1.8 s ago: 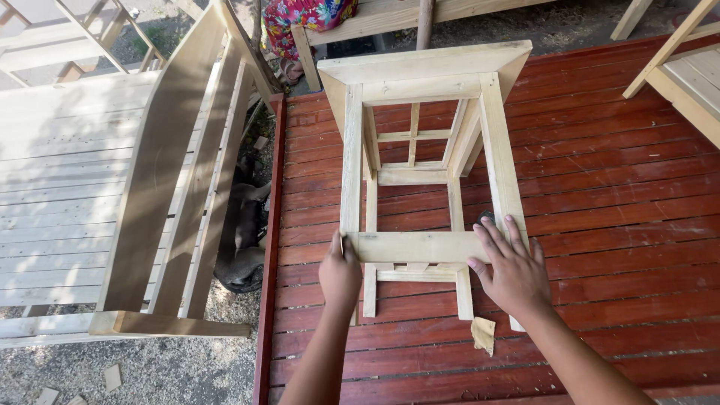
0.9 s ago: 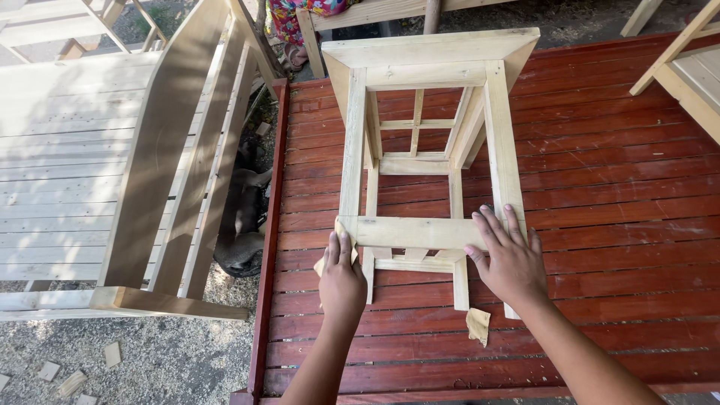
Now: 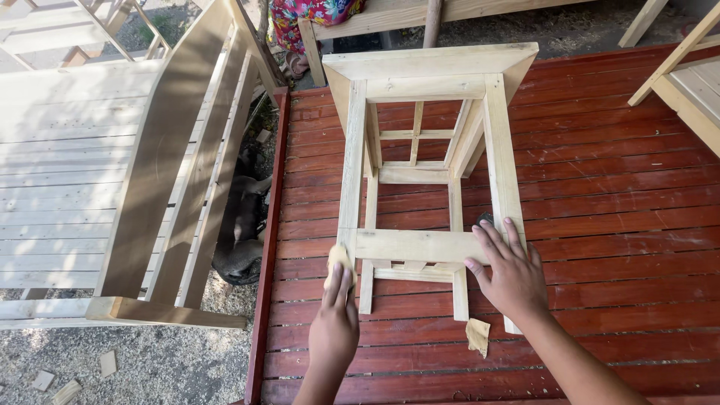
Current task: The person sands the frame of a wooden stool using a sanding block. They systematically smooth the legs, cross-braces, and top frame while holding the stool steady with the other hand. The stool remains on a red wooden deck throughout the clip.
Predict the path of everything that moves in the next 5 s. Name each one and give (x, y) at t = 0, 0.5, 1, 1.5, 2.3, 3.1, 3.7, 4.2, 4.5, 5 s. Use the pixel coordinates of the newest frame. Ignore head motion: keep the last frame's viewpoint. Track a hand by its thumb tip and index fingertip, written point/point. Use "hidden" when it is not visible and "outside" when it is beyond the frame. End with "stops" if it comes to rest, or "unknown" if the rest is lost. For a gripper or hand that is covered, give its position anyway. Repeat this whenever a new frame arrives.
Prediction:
sandpaper sheet with tan back and dark grit side: (339, 268) (335, 247) (394, 253) (403, 248) (460, 242) (417, 241) (415, 244) (399, 251) (447, 253) (461, 248)
left hand: (351, 295)/(350, 264) (356, 261)/(353, 245) (432, 273)/(432, 249) (431, 270)/(437, 247) (479, 282)/(503, 255) (437, 273)/(452, 256) (448, 279)/(456, 262) (435, 281)/(441, 266) (471, 286)/(480, 276) (483, 273)/(490, 255)
right hand: (467, 260)/(478, 226) (468, 260)/(480, 227) (467, 261)/(479, 227) (494, 248)/(494, 221) (523, 244)/(524, 215) (516, 244)/(518, 216) (502, 250)/(507, 222) (500, 256)/(506, 229) (501, 259)/(506, 229) (502, 254)/(510, 224)

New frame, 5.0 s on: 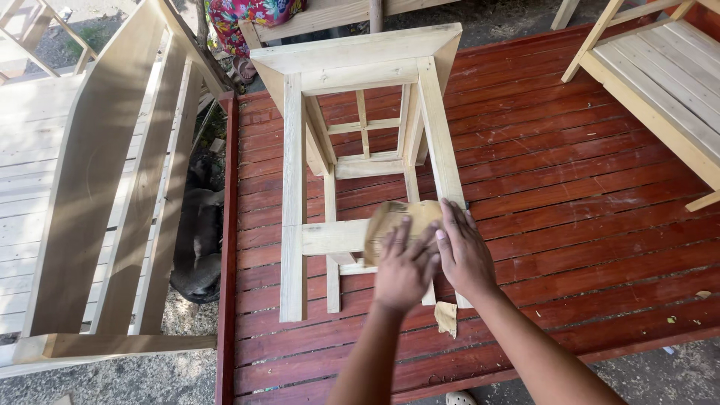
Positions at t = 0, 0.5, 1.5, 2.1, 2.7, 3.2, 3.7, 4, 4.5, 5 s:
sandpaper sheet with tan back and dark grit side: (403, 228) (389, 229) (365, 251) (412, 245) (425, 238) (420, 244) (399, 250) (449, 240) (188, 172) (389, 198)
left hand: (426, 250)/(432, 232) (422, 259)/(427, 242) (321, 248)/(333, 231) (385, 243)/(397, 225) (388, 228)/(386, 221) (369, 231)/(370, 222) (350, 237)/(351, 228) (420, 239)/(418, 231) (244, 211)/(232, 195) (409, 233)/(411, 205)
right hand: (441, 228)/(446, 197) (438, 221)/(442, 192) (446, 218)/(449, 189) (453, 217)/(453, 187) (460, 220)/(457, 189) (459, 222)/(457, 191) (470, 220)/(465, 189) (474, 218)/(469, 188) (463, 218)/(459, 190) (441, 217)/(440, 187)

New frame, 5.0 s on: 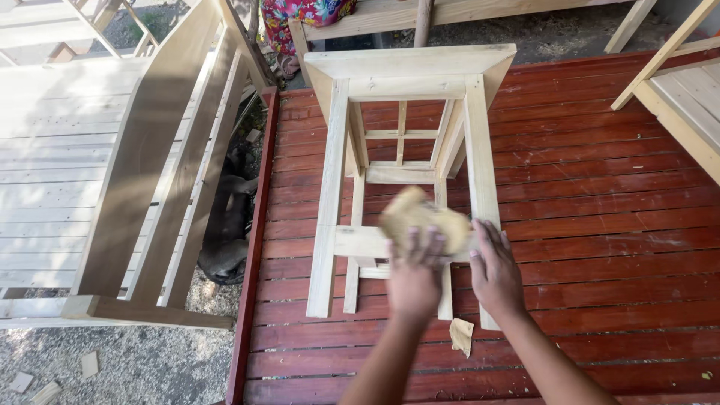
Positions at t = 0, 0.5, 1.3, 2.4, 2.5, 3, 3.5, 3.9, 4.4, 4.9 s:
sandpaper sheet with tan back and dark grit side: (423, 224) (326, 231) (421, 216) (510, 301) (508, 309) hidden hidden hidden hidden (484, 364)
left hand: (440, 262)/(444, 233) (356, 260)/(355, 237) (447, 252)/(449, 227) (544, 296)/(517, 269) (545, 307)/(520, 278) (540, 333)/(522, 304) (517, 314)/(503, 293) (532, 322)/(506, 296) (513, 328)/(493, 299) (479, 297)/(494, 304)
right hand: (474, 250)/(476, 220) (466, 249)/(472, 218) (483, 240)/(493, 210) (548, 264)/(542, 240) (548, 280)/(541, 250) (541, 316)/(540, 274) (542, 340)/(538, 297) (547, 328)/(529, 328) (522, 332)/(510, 315) (499, 330)/(509, 301)

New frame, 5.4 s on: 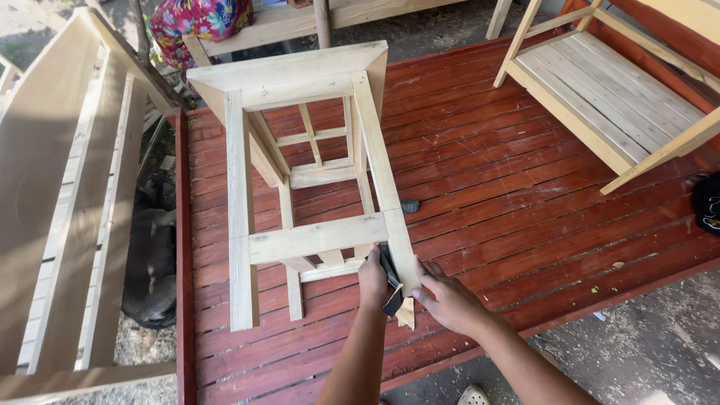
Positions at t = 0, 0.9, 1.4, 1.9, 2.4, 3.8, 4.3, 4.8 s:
sandpaper sheet with tan back and dark grit side: (390, 281) (386, 252) (388, 253) (409, 297) (413, 302) (386, 246) (391, 260) (419, 306)
left hand: (369, 242)/(387, 243) (391, 256)/(408, 265) (394, 255)/(410, 264) (394, 252)/(408, 258) (391, 255)/(407, 257) (391, 252)/(406, 263) (390, 251)/(406, 254) (398, 266)/(411, 276)
right hand: (415, 293)/(416, 260) (417, 286)/(417, 251) (414, 292)/(420, 250) (417, 294)/(422, 250) (418, 290)/(421, 249) (413, 293)/(419, 249) (417, 297)/(420, 251) (427, 299)/(424, 247)

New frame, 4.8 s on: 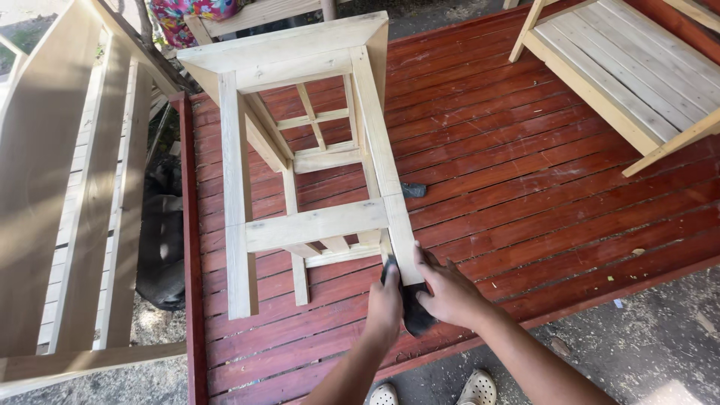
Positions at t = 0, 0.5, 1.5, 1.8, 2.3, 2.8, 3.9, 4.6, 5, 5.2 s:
sandpaper sheet with tan back and dark grit side: (412, 303) (448, 337) (417, 310) (412, 270) (413, 280) (408, 290) (400, 262) (402, 255) (409, 259) (415, 300)
left hand: (390, 260)/(405, 271) (440, 293)/(436, 302) (341, 212)/(321, 206) (342, 209)/(323, 204) (345, 206)/(323, 200) (343, 201)/(321, 201) (340, 203)/(318, 198) (343, 200)/(319, 202) (349, 200)/(332, 189) (348, 200)/(333, 181)
right hand: (419, 296)/(417, 242) (490, 300)/(447, 304) (426, 254)/(404, 264) (413, 217)/(403, 238) (418, 226)/(404, 239) (398, 240)/(415, 217) (376, 201)/(393, 167) (376, 198)/(391, 163) (375, 200)/(389, 166) (382, 242)/(392, 206)

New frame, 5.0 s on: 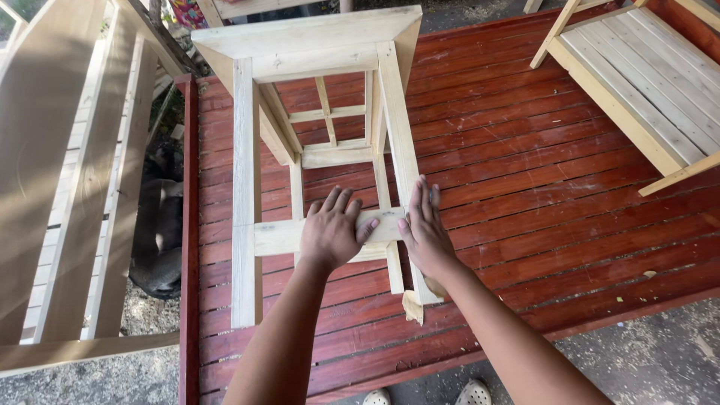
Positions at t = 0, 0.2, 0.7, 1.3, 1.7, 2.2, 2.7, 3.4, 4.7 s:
sandpaper sheet with tan back and dark grit side: (434, 287) (441, 335) (433, 333) (436, 349) (417, 239) (418, 257) (420, 278) (414, 233) (443, 296)
left hand: (373, 218)/(354, 203) (374, 219)/(356, 194) (368, 220)/(347, 216) (374, 222)/(350, 217) (382, 220)/(353, 218) (381, 220)/(352, 215) (380, 213)/(351, 211) (383, 212)/(353, 210) (359, 209)/(353, 214)
right hand: (401, 219)/(419, 183) (407, 266)/(420, 227) (400, 262)/(414, 225) (404, 272)/(416, 233) (388, 176)/(404, 139) (399, 191)/(414, 156) (394, 209)/(407, 172) (381, 173)/(395, 138) (364, 302)/(355, 263)

